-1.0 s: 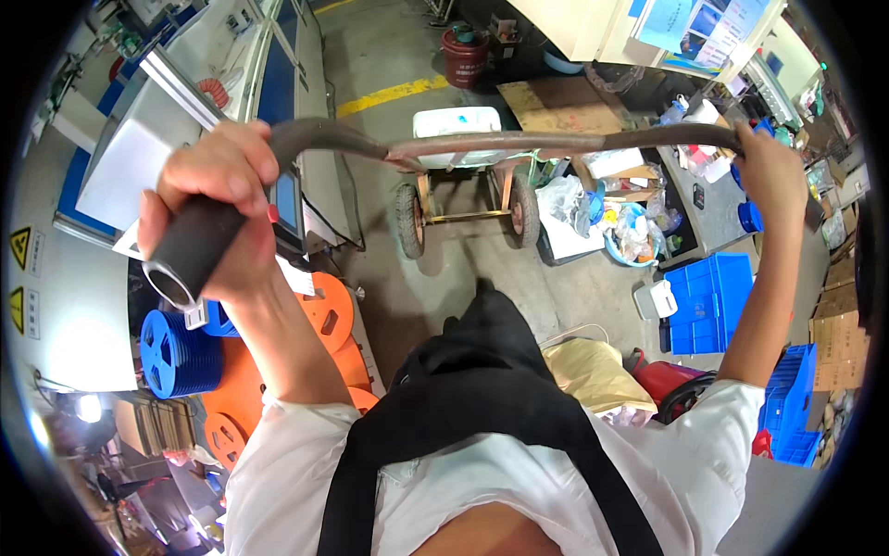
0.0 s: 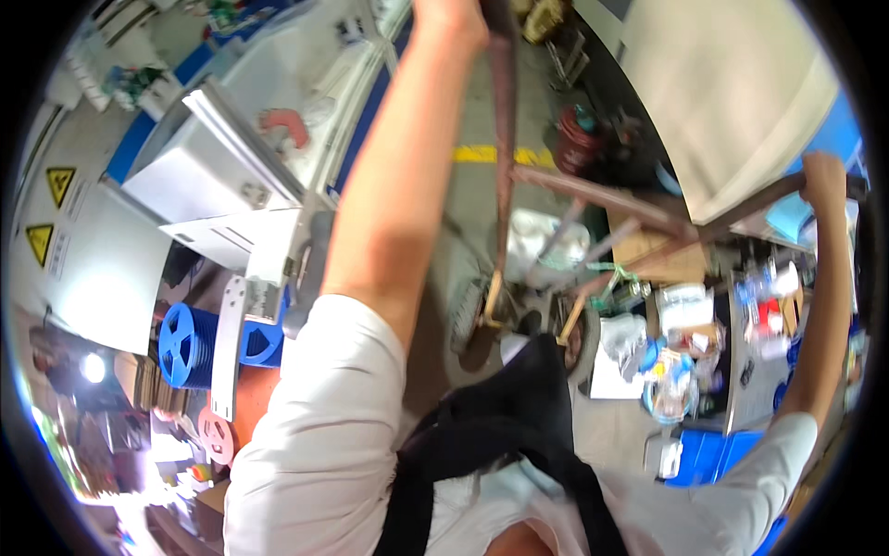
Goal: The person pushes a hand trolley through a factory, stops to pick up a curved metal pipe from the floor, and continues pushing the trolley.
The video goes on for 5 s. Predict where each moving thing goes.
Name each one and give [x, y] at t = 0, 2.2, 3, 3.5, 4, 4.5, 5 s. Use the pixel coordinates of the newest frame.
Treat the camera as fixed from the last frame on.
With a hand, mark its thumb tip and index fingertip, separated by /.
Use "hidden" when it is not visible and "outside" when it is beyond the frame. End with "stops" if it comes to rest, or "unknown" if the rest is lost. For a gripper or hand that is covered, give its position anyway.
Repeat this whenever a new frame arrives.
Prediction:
rusty two-wheeled hand trolley: [576, 236] [613, 212] [603, 280] [561, 289] stops
large white plastic jerrycan: [546, 247] [540, 234] [540, 234] [540, 234] [533, 249] [525, 243] [540, 194]
right hand: [811, 179]/[809, 161] [522, 119]/[539, 104] [483, 218]/[504, 242] [530, 172]/[532, 184] [528, 249]/[527, 268] [525, 249]/[528, 255] [520, 177]/[527, 185]

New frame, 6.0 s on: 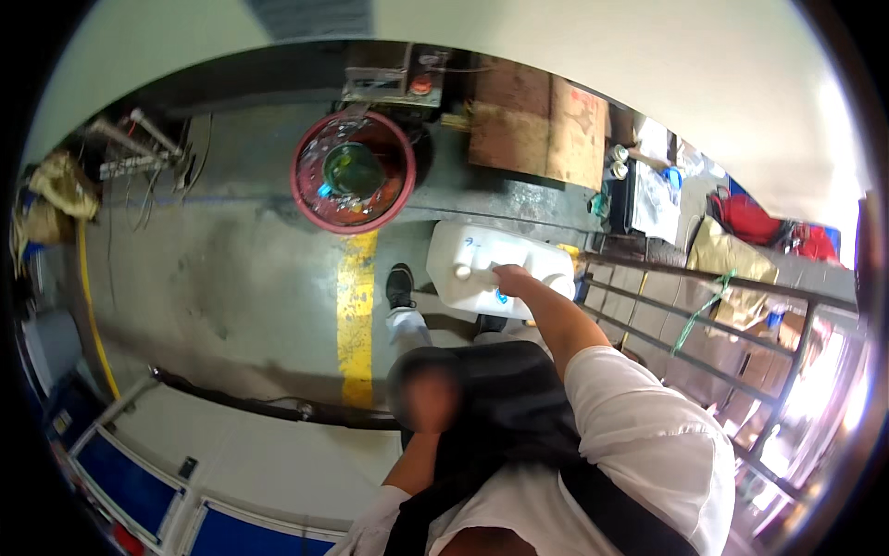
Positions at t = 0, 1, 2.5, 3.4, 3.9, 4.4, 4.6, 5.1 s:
rusty two-wheeled hand trolley: [694, 331] [694, 331] [738, 374] [769, 384] [776, 387] [775, 404] [766, 409] [720, 354]
large white plastic jerrycan: [500, 271] [489, 265] hidden [552, 297] stops
left hand: [448, 381]/[444, 378] [438, 380]/[434, 364] [786, 476]/[809, 462] [783, 487]/[802, 474] unknown
right hand: [500, 286]/[493, 277] [488, 302]/[481, 277] [741, 453]/[745, 448] [810, 347]/[812, 337] unknown

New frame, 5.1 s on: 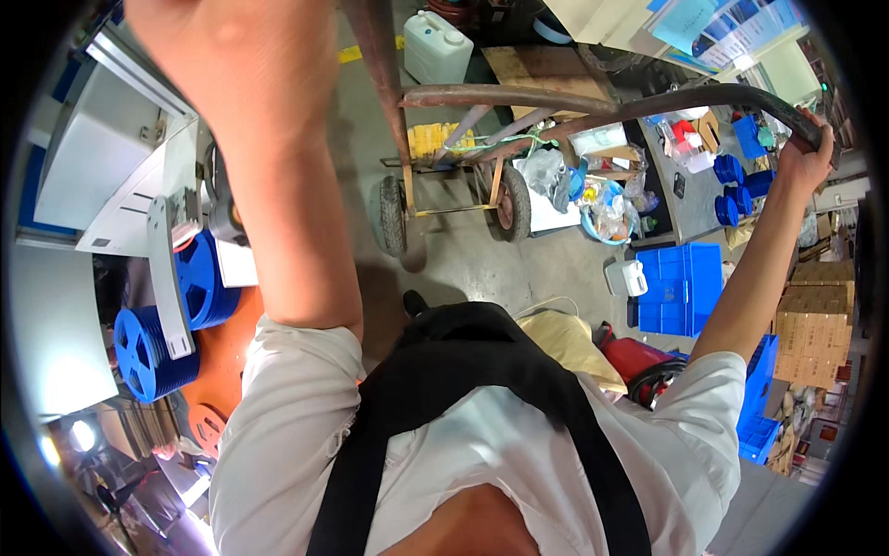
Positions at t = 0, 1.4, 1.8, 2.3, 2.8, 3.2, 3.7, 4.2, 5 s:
rusty two-wheeled hand trolley: [472, 132] [486, 551] outside outside outside outside outside outside outside
right hand: [825, 128]/[815, 115] [663, 534]/[671, 531] outside outside outside outside outside outside outside

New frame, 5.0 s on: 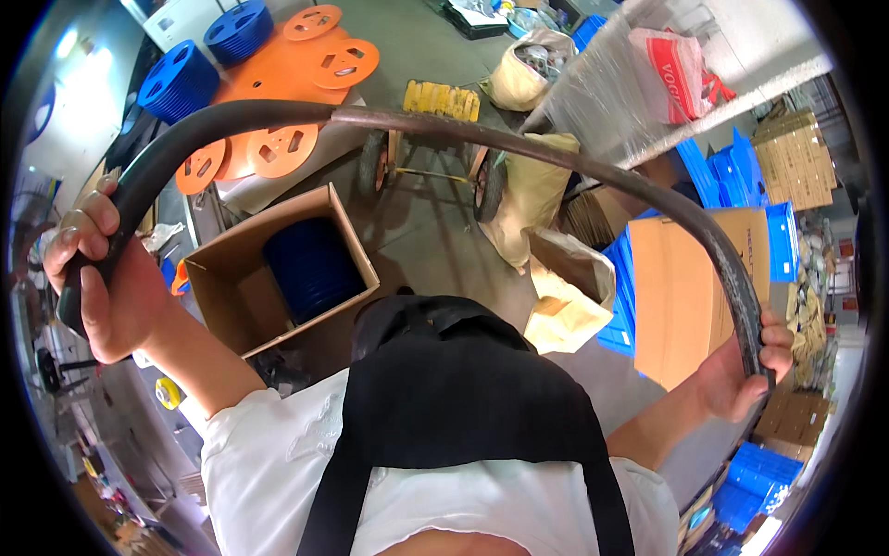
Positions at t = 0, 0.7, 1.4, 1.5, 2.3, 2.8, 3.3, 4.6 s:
rusty two-wheeled hand trolley: [438, 136] [682, 497] outside outside outside outside outside outside
left hand: [89, 291]/[72, 239] outside outside outside outside outside outside outside
right hand: [759, 391]/[768, 354] [772, 409]/[776, 390] [743, 474]/[748, 465] [744, 479]/[750, 469] [726, 525]/[735, 512] outside outside [752, 500]/[758, 496]

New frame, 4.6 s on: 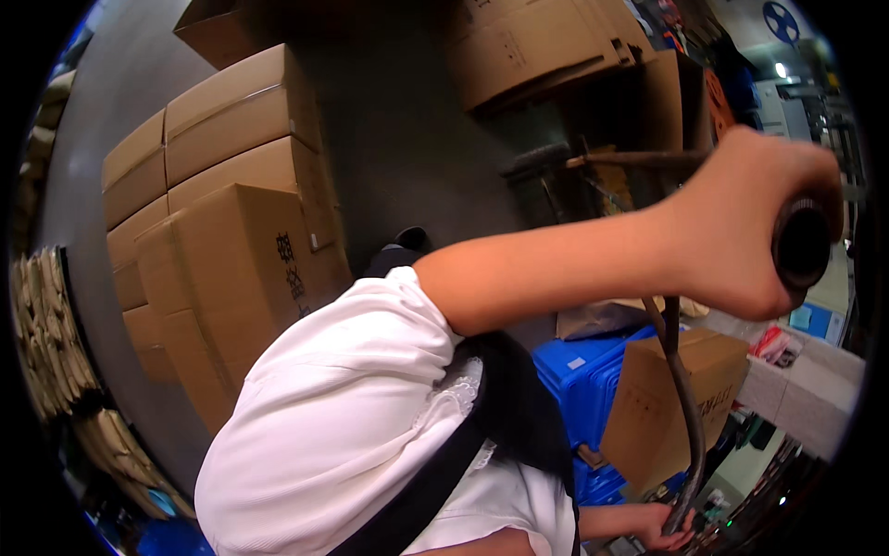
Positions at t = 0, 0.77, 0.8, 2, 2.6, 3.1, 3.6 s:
rusty two-wheeled hand trolley: [646, 229] [596, 456] [592, 462] outside outside outside outside
left hand: [794, 282]/[821, 240] outside outside outside outside outside outside
right hand: [680, 538]/[693, 534] outside outside outside outside outside outside

